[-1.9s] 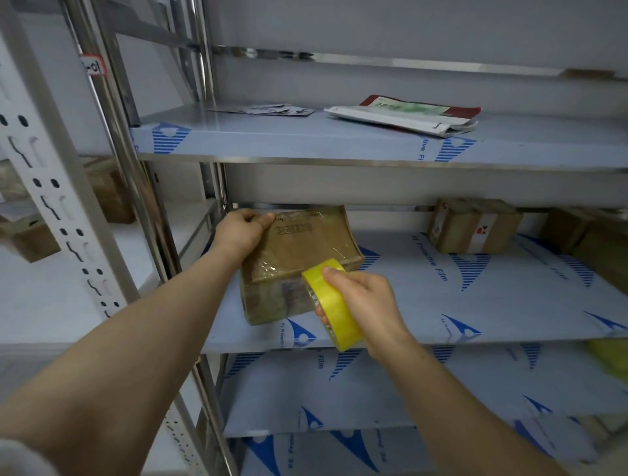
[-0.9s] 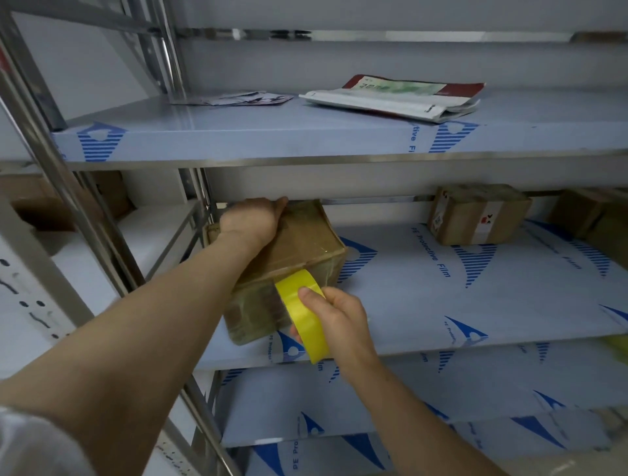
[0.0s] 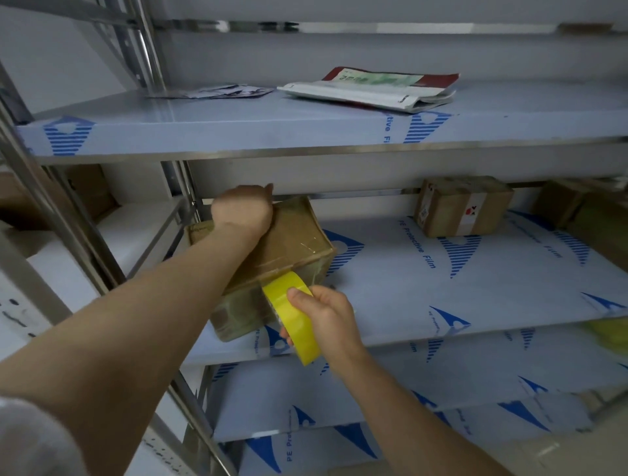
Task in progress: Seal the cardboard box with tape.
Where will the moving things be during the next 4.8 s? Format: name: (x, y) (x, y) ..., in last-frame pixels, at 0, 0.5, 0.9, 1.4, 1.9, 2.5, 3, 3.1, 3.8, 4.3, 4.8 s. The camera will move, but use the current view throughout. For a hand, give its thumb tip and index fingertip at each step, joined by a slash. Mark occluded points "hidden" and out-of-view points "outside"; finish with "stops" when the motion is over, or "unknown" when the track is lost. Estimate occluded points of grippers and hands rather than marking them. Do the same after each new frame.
taped cardboard box with yellow label: (273, 263) (265, 264) (254, 301) (266, 306) (252, 282) (257, 304) (254, 307) (249, 305) (260, 303) (261, 303) (269, 302)
yellow tape roll: (291, 318) (294, 314) (306, 303) (262, 249) (231, 212) (236, 232) (268, 283) (281, 303) (302, 353) (305, 364) (300, 360)
left hand: (267, 183)/(254, 207) (288, 257)/(270, 198) (244, 301)/(252, 223) (227, 252)/(219, 235) (260, 284)/(237, 243) (259, 331)/(233, 268) (258, 328)/(231, 269) (258, 327)/(231, 268) (257, 330)/(233, 270) (263, 328)/(235, 274) (284, 259)/(240, 242)
right hand: (286, 291)/(286, 308) (286, 287)/(283, 304) (295, 265)/(293, 281) (245, 208)/(249, 229) (223, 189)/(237, 198) (226, 215)/(237, 236) (236, 246)/(255, 254) (248, 260)/(268, 272) (286, 308)/(312, 324) (295, 325)/(315, 344) (287, 324)/(305, 354)

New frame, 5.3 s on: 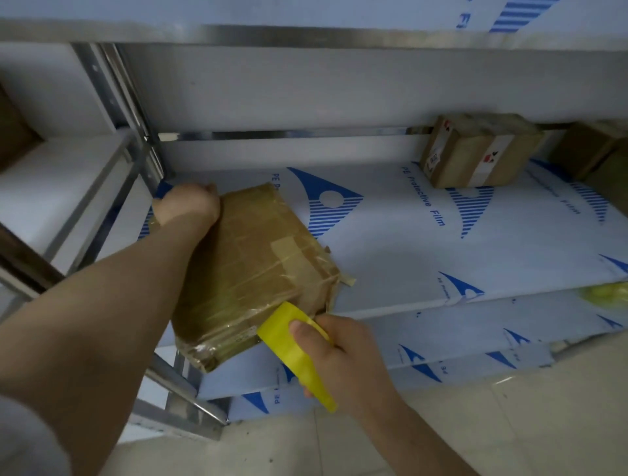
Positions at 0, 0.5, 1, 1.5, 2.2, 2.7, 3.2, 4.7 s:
taped cardboard box with yellow label: (251, 275) (242, 270) (248, 272) (251, 273) (243, 269) (241, 282) (251, 310) (245, 269)
yellow tape roll: (297, 354) (296, 363) (294, 364) (293, 364) (293, 367) (295, 360) (254, 216) (280, 348)
left hand: (205, 186)/(196, 205) (298, 258)/(245, 222) (263, 224)/(219, 204) (234, 205)/(214, 203) (285, 264)/(265, 235) (243, 344)/(231, 272) (181, 199)/(182, 229) (301, 184)/(252, 153)
right hand: (290, 322)/(299, 351) (288, 312)/(299, 367) (286, 313)/(297, 368) (283, 312)/(290, 362) (290, 310)/(308, 357) (292, 310)/(299, 337) (211, 153)/(237, 170) (257, 280)/(262, 336)

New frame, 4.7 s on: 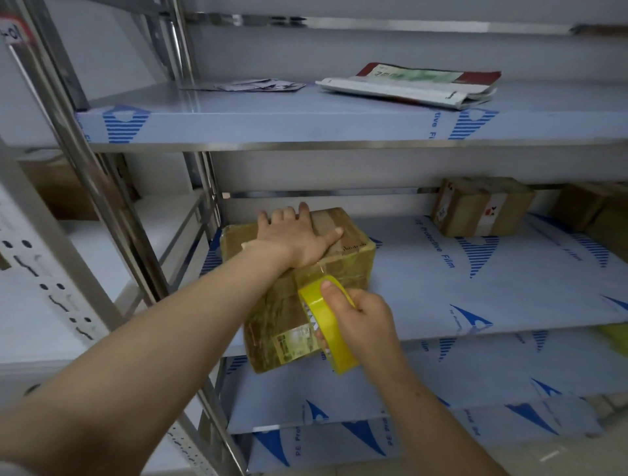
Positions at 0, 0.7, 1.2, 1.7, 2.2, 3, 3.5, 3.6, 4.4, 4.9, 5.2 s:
taped cardboard box with yellow label: (294, 287) (297, 286) (294, 284) (300, 305) (293, 309) (294, 296) (296, 298) (296, 298) (295, 289) (295, 285) (297, 297)
yellow tape roll: (329, 323) (331, 322) (330, 315) (294, 246) (282, 241) (331, 361) (326, 366) (326, 365) (322, 358) stops
left hand: (338, 225)/(302, 205) (350, 232)/(308, 205) (281, 288)/(283, 228) (252, 242)/(246, 237) (292, 328)/(264, 260) (290, 318)/(265, 258) (310, 256)/(278, 234) (315, 254)/(279, 235) (336, 262)/(294, 240) (346, 275)/(306, 251) (293, 240)/(269, 230)
right hand: (316, 277)/(316, 317) (322, 277)/(322, 313) (323, 264)/(323, 299) (274, 224)/(283, 234) (267, 221)/(274, 241) (318, 316)/(316, 347) (318, 335)/(320, 364) (318, 331)/(319, 361) (316, 327)/(319, 354) stops

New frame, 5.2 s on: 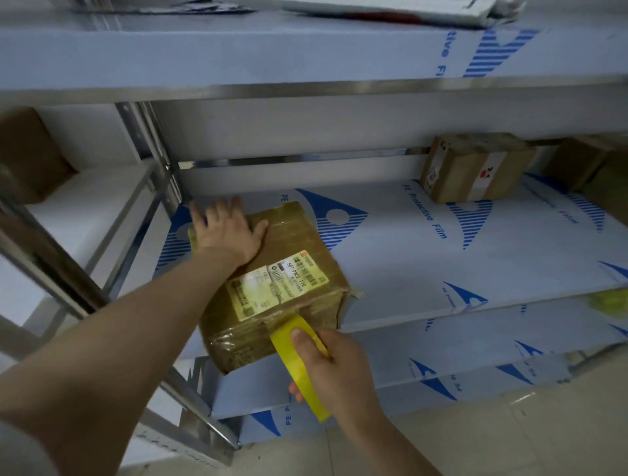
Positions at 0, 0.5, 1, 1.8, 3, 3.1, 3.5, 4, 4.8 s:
taped cardboard box with yellow label: (272, 285) (270, 281) (253, 262) (260, 266) stops
yellow tape roll: (302, 366) (299, 367) (278, 346) (290, 373) (282, 371) (283, 371) (285, 367) (282, 364) (280, 369)
small white-handled cutter blade: (355, 293) (355, 293) (355, 293) (355, 293) (347, 231) (329, 253) (295, 300) (339, 304) hidden
left hand: (262, 219)/(234, 207) (278, 228)/(252, 219) (278, 290)/(264, 247) (290, 304)/(263, 249) (275, 318)/(259, 324) (273, 316)/(261, 320) (263, 318)/(263, 320) (263, 315)/(264, 317) (260, 315)/(267, 323)
right hand: (291, 326)/(297, 358) (291, 326)/(292, 360) (275, 316)/(267, 331) (274, 332)/(272, 359) (357, 238)/(350, 248) (330, 253)/(329, 265) (306, 293)/(299, 285) (337, 304)/(336, 300) (258, 308)/(235, 260)

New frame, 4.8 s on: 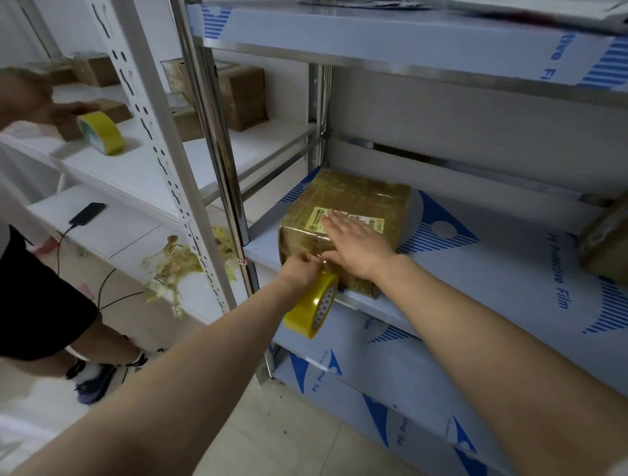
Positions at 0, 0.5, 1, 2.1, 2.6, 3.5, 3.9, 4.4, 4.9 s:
taped cardboard box with yellow label: (345, 226) (345, 226) (345, 226) (345, 226) (345, 226) (345, 226) (345, 226) (351, 230) (347, 210)
yellow tape roll: (312, 304) (304, 312) (304, 315) (413, 338) (444, 339) (521, 284) (507, 278) (501, 280) (501, 280)
left hand: (319, 258)/(321, 265) (308, 265)/(310, 267) (309, 272)/(313, 272) (427, 292)/(427, 303) (456, 297)/(458, 308) (515, 245)/(522, 251) (466, 236)/(463, 216) (328, 201)/(315, 169) (301, 189)/(292, 198)
right hand: (319, 250)/(322, 209) (314, 248)/(321, 208) (332, 257)/(319, 211) (440, 302)/(441, 297) (470, 307)/(471, 300) (516, 284)/(531, 257) (503, 296)/(491, 264) (399, 227)/(403, 238) (368, 219)/(375, 221)

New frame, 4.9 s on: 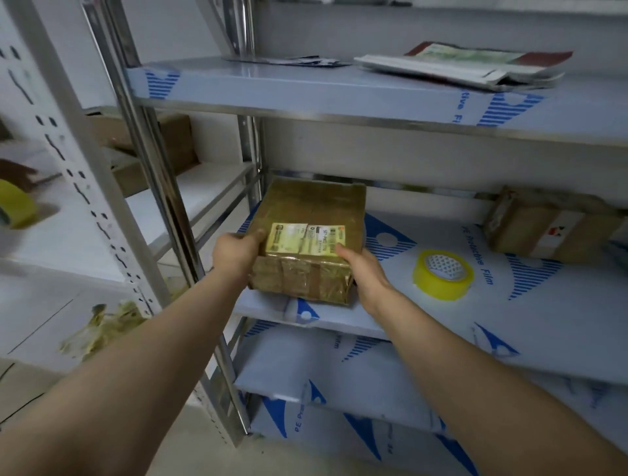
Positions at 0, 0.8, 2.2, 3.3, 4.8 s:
taped cardboard box with yellow label: (308, 239) (582, 300) outside outside outside
left hand: (263, 228)/(254, 238) (538, 260)/(531, 275) outside/(602, 275) outside outside/(625, 259)
right hand: (332, 244)/(336, 245) outside outside outside outside

